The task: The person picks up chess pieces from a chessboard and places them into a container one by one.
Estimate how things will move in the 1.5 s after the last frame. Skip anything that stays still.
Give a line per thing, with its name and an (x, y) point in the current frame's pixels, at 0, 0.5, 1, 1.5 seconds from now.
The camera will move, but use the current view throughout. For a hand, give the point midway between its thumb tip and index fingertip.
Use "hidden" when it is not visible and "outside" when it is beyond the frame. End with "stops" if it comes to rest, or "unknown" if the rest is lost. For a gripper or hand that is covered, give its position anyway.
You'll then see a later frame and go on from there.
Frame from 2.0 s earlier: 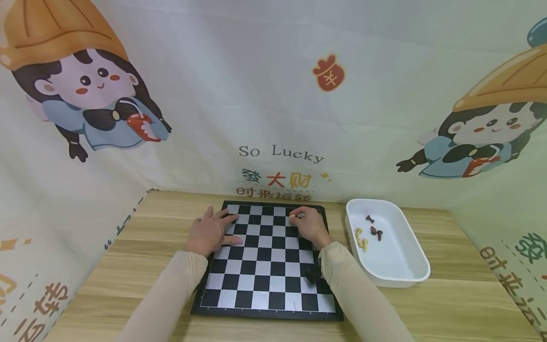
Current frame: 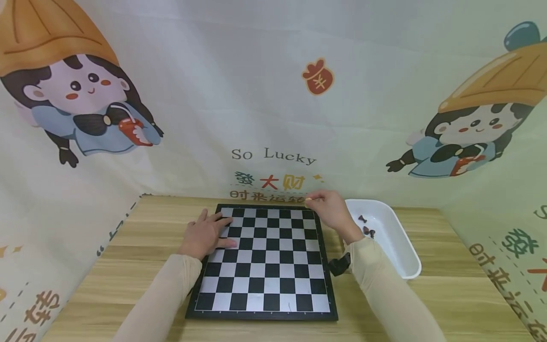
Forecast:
small yellow chess piece: (308, 199) (329, 201) (353, 205) (359, 209)
right hand: (298, 198) (318, 199) (339, 203) (345, 206)

